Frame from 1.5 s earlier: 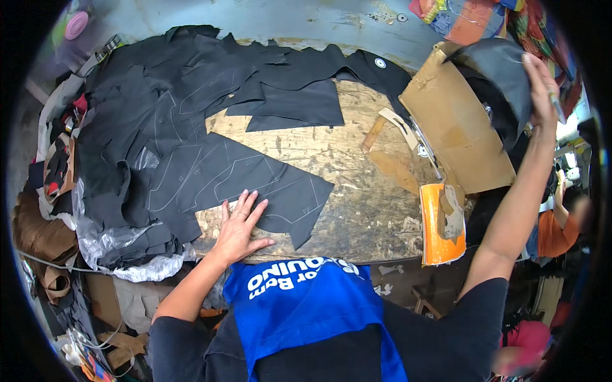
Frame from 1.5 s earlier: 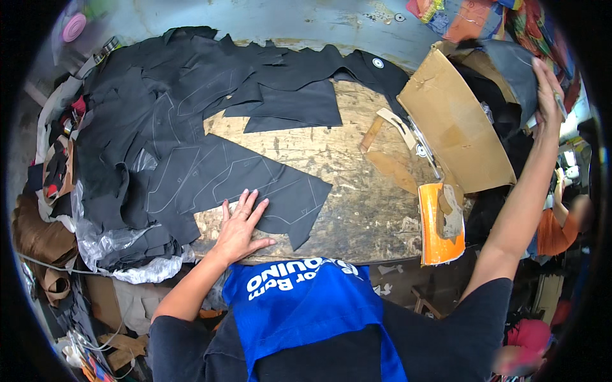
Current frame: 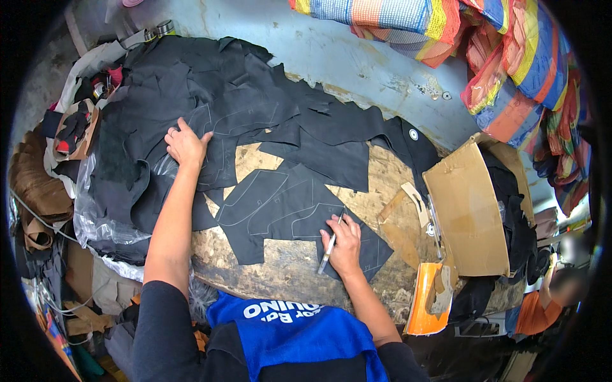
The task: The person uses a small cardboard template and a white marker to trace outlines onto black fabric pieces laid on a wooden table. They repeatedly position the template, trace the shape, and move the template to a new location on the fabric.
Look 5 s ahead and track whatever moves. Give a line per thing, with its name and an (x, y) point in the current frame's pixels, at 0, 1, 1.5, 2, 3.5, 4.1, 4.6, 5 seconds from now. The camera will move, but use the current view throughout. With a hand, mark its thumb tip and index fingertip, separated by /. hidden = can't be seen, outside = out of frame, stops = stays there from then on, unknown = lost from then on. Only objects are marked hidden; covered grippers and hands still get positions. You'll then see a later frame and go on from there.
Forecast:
white marker pen: (330, 246) (349, 243) (396, 250) (371, 274) (359, 274) (375, 286) (379, 284) (392, 272)
angular black fabric with several outlines: (296, 212) (286, 185) stops
small black fabric with traced outline: (196, 132) (233, 111) (330, 224) (330, 224) hidden hidden hidden hidden
arched black fabric with two outlines: (244, 115) (244, 115) (244, 115) (207, 134) (280, 224) stops
left hand: (205, 134)/(179, 121) (236, 51)/(239, 48) (212, 160)/(196, 147) (179, 127)/(178, 112) (177, 238)/(185, 201) (186, 236)/(197, 218) outside outside
right hand: (323, 232)/(329, 221) (338, 225)/(347, 218) (399, 235)/(387, 225) (363, 261)/(376, 251) (352, 263)/(374, 253) (369, 266)/(377, 264) (373, 258)/(378, 260) (389, 251)/(392, 254)

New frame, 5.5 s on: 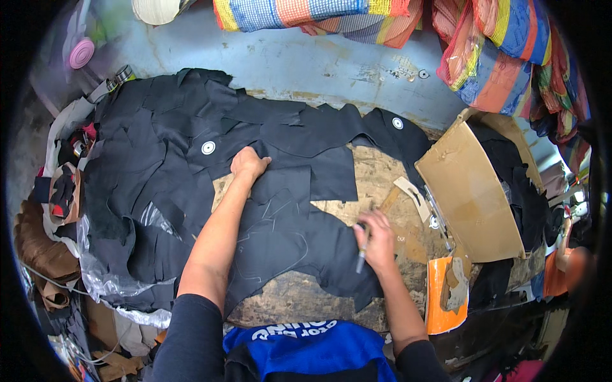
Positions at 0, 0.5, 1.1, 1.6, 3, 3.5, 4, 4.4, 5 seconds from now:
white marker pen: (363, 248) (339, 185) (351, 260) (367, 296) (376, 265) (399, 264) (380, 265) (382, 266) (405, 212)
rounded oblong black fabric piece: (282, 177) (275, 147) (273, 182) (292, 233) (300, 132) (300, 132) (300, 132) (300, 132) hidden
notched black fabric piece: (327, 179) (327, 179) (327, 179) (327, 179) (266, 230) (294, 249) (309, 252) (323, 249) (330, 185)
left hand: (268, 160)/(251, 157) (245, 104)/(242, 100) (189, 165)/(189, 152) (223, 230)/(222, 221) (184, 215)/(214, 172) (217, 259)/(220, 202) (244, 266)/(213, 234) (190, 185)/(175, 168) (188, 224)/(171, 201)
right hand: (357, 227)/(361, 218) (330, 165)/(330, 161) (333, 242)/(339, 237) (352, 270)/(361, 266) (371, 248)/(315, 205) (359, 240)/(360, 215) (369, 241)/(371, 236) (371, 241)/(372, 234) (382, 187)/(387, 178)

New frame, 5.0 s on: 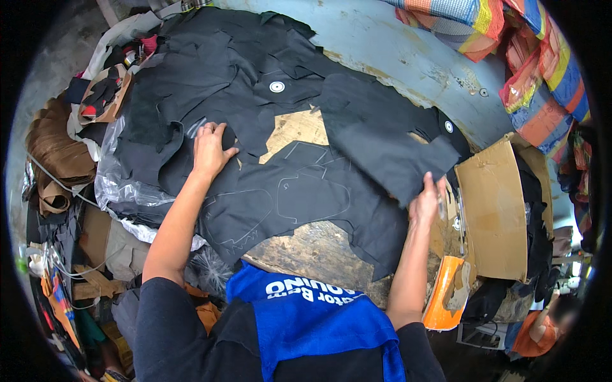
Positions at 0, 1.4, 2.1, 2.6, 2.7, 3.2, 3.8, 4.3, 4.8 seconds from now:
white marker pen: (440, 202) (383, 223) (414, 251) (458, 253) (445, 255) (374, 245) (358, 228) (346, 213) (398, 251)
notched black fabric piece: (387, 153) (371, 119) stops
irregular black fabric scrap: (225, 143) (331, 202) (346, 203) (367, 139) (295, 61) (195, 77) hidden hidden hidden
long black fabric piece: hidden hidden hidden hidden hidden (213, 149) (308, 196) (306, 194) (324, 202)
left hand: (234, 150)/(225, 123) (304, 217)/(302, 187) (279, 182)/(266, 147) (319, 121)/(331, 107) (249, 73)/(252, 59) (227, 118)/(201, 106) (323, 249)/(325, 236) (226, 138)/(190, 109) (171, 99)/(162, 109)
right hand: (428, 172)/(432, 168) (370, 211)/(385, 200) (410, 233)/(413, 225) (450, 225)/(458, 219) (439, 221)/(444, 216) (369, 230)/(373, 227) (336, 217)/(344, 205) (327, 204)/(335, 196) (385, 241)/(390, 233)

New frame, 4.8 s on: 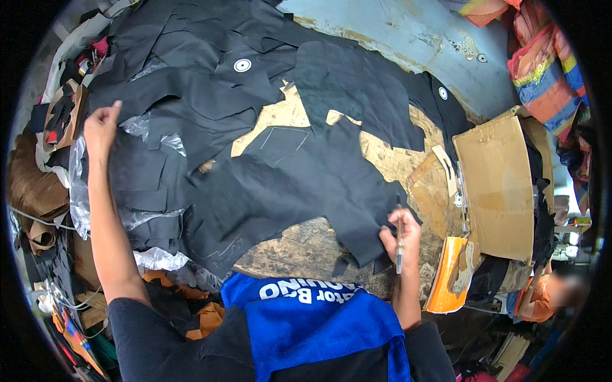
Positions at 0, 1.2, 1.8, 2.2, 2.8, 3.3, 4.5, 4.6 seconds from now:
white marker pen: (399, 239) (424, 228) (468, 226) (483, 233) (358, 257) (417, 223) (351, 242) (351, 241)
long black fabric piece: (311, 191) (320, 202) (333, 175) (329, 177) (309, 231) (150, 54) (140, 78) (140, 78)
roughly triangular black fabric piece: hidden hidden hidden hidden (125, 182) (125, 182) (119, 161) (113, 158)
left hand: (124, 104)/(118, 116) (222, 214)/(214, 171) (181, 199)/(157, 158) (158, 216)/(143, 193) (267, 274)/(244, 204) (94, 33)/(107, 43) (90, 157)/(91, 155) (85, 162)/(88, 157)
right hand: (384, 228)/(389, 220) (413, 208)/(421, 207) (460, 197)/(469, 208) (473, 197)/(485, 206) (338, 254)/(341, 255) (395, 191)/(406, 189) (339, 226)/(343, 224) (340, 224)/(343, 222)

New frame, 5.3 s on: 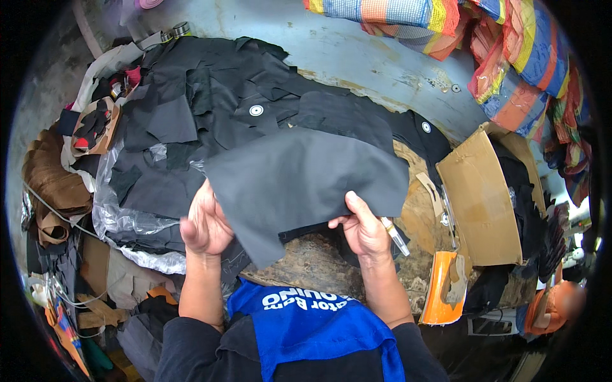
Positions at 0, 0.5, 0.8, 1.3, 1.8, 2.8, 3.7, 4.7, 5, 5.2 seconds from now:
white marker pen: (392, 232) (402, 244) (419, 236) (415, 249) (370, 244) (203, 210) (308, 186) (437, 224) (404, 256) (413, 263)
roughly triangular black fabric piece: (301, 183) (336, 205) (333, 208) (304, 201) (290, 224) (151, 292) (204, 179) hidden hidden hidden
wide black fabric with curved notch: (158, 189) (158, 189) (158, 189) (158, 189) (158, 189) (156, 194) (236, 187) (300, 180) (321, 220) (325, 227)
left hand: (186, 219)/(226, 162) (256, 190)/(289, 185) (210, 191)/(290, 181) (241, 203)/(234, 172) (232, 223)/(231, 212) (112, 282)/(122, 275) (207, 199)/(172, 168) (209, 192)/(205, 146) (256, 215)/(261, 185) (263, 227)/(268, 207)
right hand: (352, 197)/(342, 180) (357, 217)/(357, 190) (392, 208)/(382, 184) (385, 219)/(391, 194) (345, 233)/(351, 223) (185, 209)/(200, 187) (284, 178)/(281, 168) (406, 198)/(410, 179) (393, 237)/(396, 226) (408, 247)/(410, 240)

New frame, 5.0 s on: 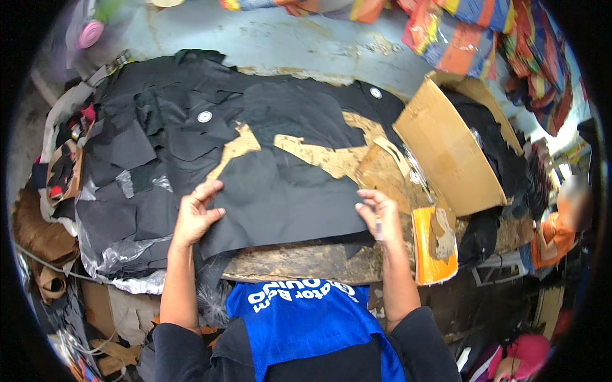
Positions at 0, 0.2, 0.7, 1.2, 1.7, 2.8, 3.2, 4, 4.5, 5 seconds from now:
white marker pen: (378, 222) (392, 227) (395, 210) (379, 240) (410, 237) (323, 211) (333, 201) (367, 223) (375, 248) (312, 248)
small brown cardboard template: (385, 186) (385, 186) (382, 189) (335, 210) (315, 219) (304, 222) stops
wide black fabric with curved notch: (285, 205) (296, 212) (285, 207) stops
left hand: (221, 215)/(219, 186) (235, 227)/(234, 207) (232, 220)/(230, 201) (237, 224)/(233, 209) (336, 277)/(328, 243) (346, 282)/(333, 243) (348, 275)/(334, 237) (338, 268)/(333, 234) (343, 225)/(337, 214) (337, 202)/(332, 224)
right hand: (361, 205)/(362, 193) (383, 213)/(384, 205) (392, 207)/(402, 197) (353, 230)/(360, 215) (395, 206)/(383, 205) (301, 214)/(305, 213) (314, 201)/(318, 202) (344, 219)/(346, 219) (356, 238)/(359, 238) (289, 243)/(288, 236)

